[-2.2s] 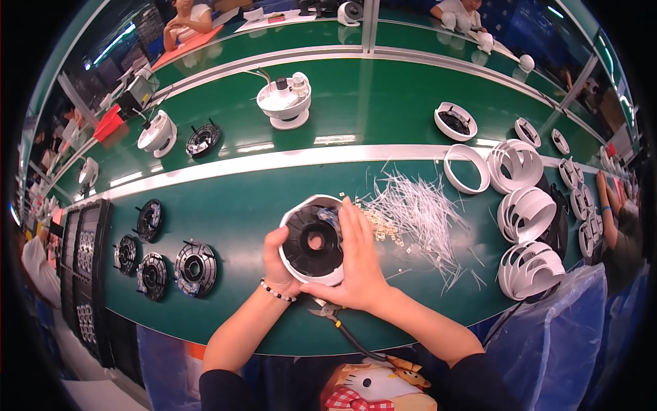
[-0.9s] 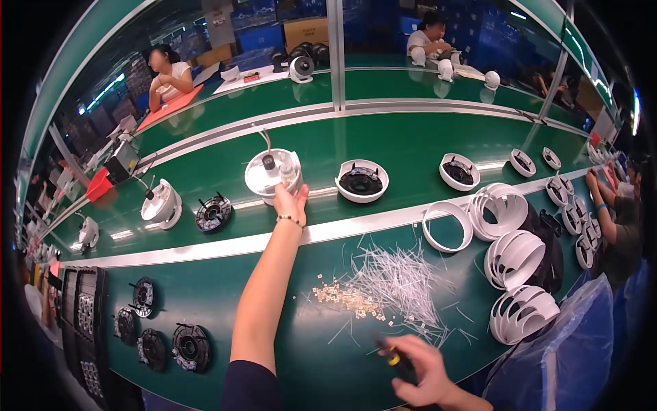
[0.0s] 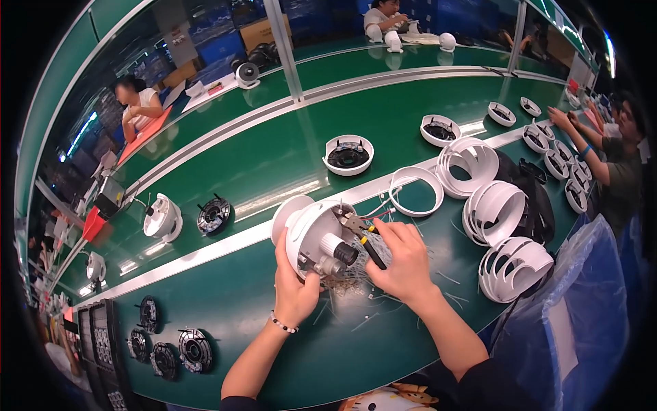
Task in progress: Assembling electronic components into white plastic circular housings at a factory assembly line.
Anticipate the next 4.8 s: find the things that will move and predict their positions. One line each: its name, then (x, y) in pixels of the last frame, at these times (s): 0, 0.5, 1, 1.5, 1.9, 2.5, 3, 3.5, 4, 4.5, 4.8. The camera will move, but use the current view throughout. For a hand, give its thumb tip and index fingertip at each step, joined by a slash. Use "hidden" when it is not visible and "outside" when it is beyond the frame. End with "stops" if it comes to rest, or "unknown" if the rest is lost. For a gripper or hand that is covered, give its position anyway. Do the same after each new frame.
black and yellow cutting pliers: (364, 237) (367, 238) (349, 262) (319, 353) (318, 378) (329, 378) stops
white dome housing with wires: (316, 236) (305, 216) (296, 160) (354, 144) stops
black disc with circuit board: (214, 216) (214, 216) (214, 216) (254, 196) (262, 204) (258, 214) (219, 217) (171, 258) (188, 260) (317, 274) (312, 281)
white plastic ring: (416, 191) (416, 191) (416, 191) (416, 191) (416, 191) (417, 191) (312, 339) (303, 363) (327, 281) (338, 262) (325, 274)
left hand: (311, 273)/(287, 230) (288, 251)/(259, 213) (295, 171)/(305, 167) (245, 189)/(231, 179) (246, 204)/(241, 194) (230, 224)/(225, 209) (234, 229)/(215, 215) (255, 222)/(228, 208) (275, 233)/(248, 212) (290, 254)/(333, 240) (290, 254)/(326, 242)
right hand: (376, 256)/(381, 221) (373, 260)/(374, 235) (357, 281)/(356, 247) (347, 356)/(319, 337) (339, 386)/(322, 378) (413, 218)/(417, 212) (325, 377)/(319, 371) (332, 383)/(294, 333) (333, 334)/(340, 236) (329, 298)/(366, 222) (317, 314)/(348, 234)

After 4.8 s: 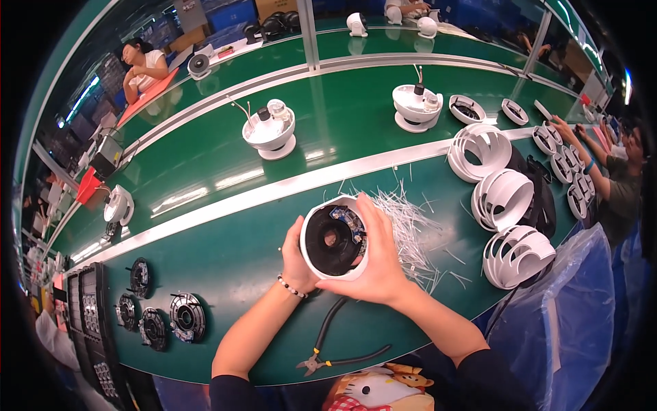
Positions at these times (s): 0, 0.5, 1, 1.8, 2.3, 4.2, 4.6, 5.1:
black and yellow cutting pliers: (324, 356) (324, 356) (324, 356) (324, 356) (324, 356) hidden (408, 182) (394, 201)
white dome housing with wires: (270, 130) (270, 130) (270, 130) (270, 130) (270, 130) hidden (315, 141) (360, 158)
black disc with circuit board: (334, 238) (335, 238) (333, 239) (326, 236) (238, 167) hidden hidden (340, 121)
white plastic ring: (336, 238) (349, 230) (334, 240) (326, 236) (238, 167) hidden hidden (340, 122)
left hand: (300, 216)/(338, 206) (300, 213)/(340, 207) (301, 214)/(339, 207) (297, 220)/(329, 204) (215, 163)/(228, 158) unknown
right hand: (324, 281)/(364, 198) (341, 270)/(381, 184) (329, 281)/(358, 201) (319, 272)/(352, 202) (350, 369)/(297, 333) (354, 234)/(333, 227) (410, 213)/(368, 192) (415, 218)/(360, 220)

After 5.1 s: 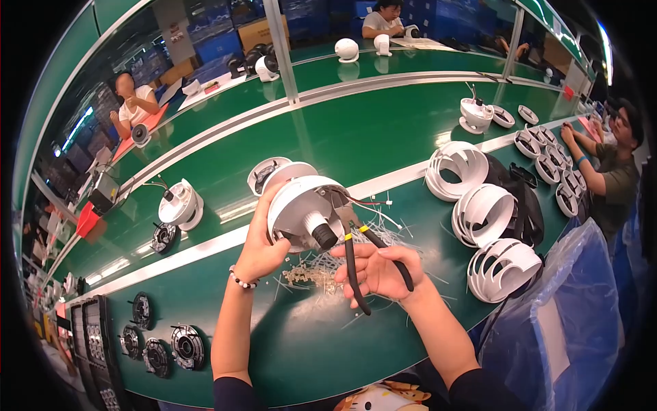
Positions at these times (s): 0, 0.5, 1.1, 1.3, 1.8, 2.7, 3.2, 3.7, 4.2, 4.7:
white dome housing with wires: (306, 209) (306, 212) (306, 215) (307, 216) (305, 215) (309, 210) (305, 219) (304, 213) (281, 195) (300, 212)
left hand: (282, 240)/(286, 183) (282, 243)/(292, 187) (279, 245)/(294, 188) (279, 244)/(293, 187) (278, 246)/(291, 187) (290, 241)/(294, 186) (280, 247)/(293, 191) (281, 242)/(291, 185) (262, 230)/(256, 173) (279, 244)/(285, 182)
right hand: (384, 249)/(333, 253) (384, 233)/(336, 249) (387, 232)/(335, 253) (390, 230)/(336, 252) (385, 230)/(344, 251) (365, 242)/(339, 254) (376, 233)/(336, 253) (369, 238)/(335, 251) (392, 238)/(346, 250) (376, 243)/(324, 260)

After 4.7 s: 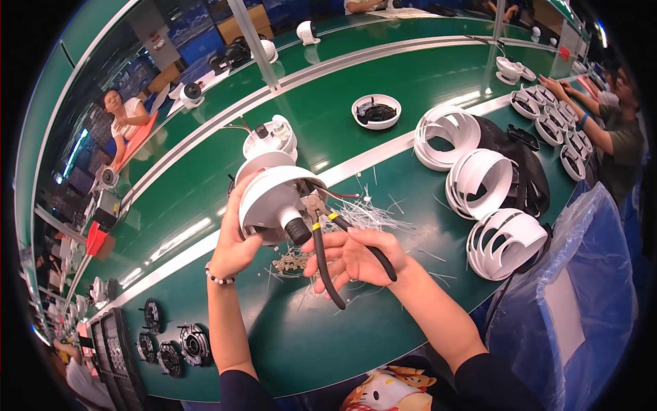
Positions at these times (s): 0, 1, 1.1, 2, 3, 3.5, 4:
black and yellow cutting pliers: (326, 225) (308, 283) (302, 278) (320, 319) (368, 213) (368, 195) (353, 200)
white dome housing with wires: (279, 201) (176, 185) (170, 187) (238, 148) stops
white dome housing with wires: (270, 140) (270, 140) (270, 140) (270, 140) (342, 104) (328, 130) (319, 170)
black disc with circuit board: (167, 234) (167, 234) (167, 234) (280, 177) (210, 269) stops
left hand: (259, 237)/(257, 174) (195, 207)/(179, 183) (186, 207)/(181, 196) (265, 179)/(265, 163) (354, 112)/(353, 116) (311, 173)/(303, 137) (277, 212)/(281, 152)
right hand: (352, 227)/(303, 250) (324, 313)/(310, 288) (315, 303)/(301, 279) (349, 335)/(308, 322) (403, 244)/(336, 232) (397, 212)/(342, 212) (378, 203)/(330, 219)

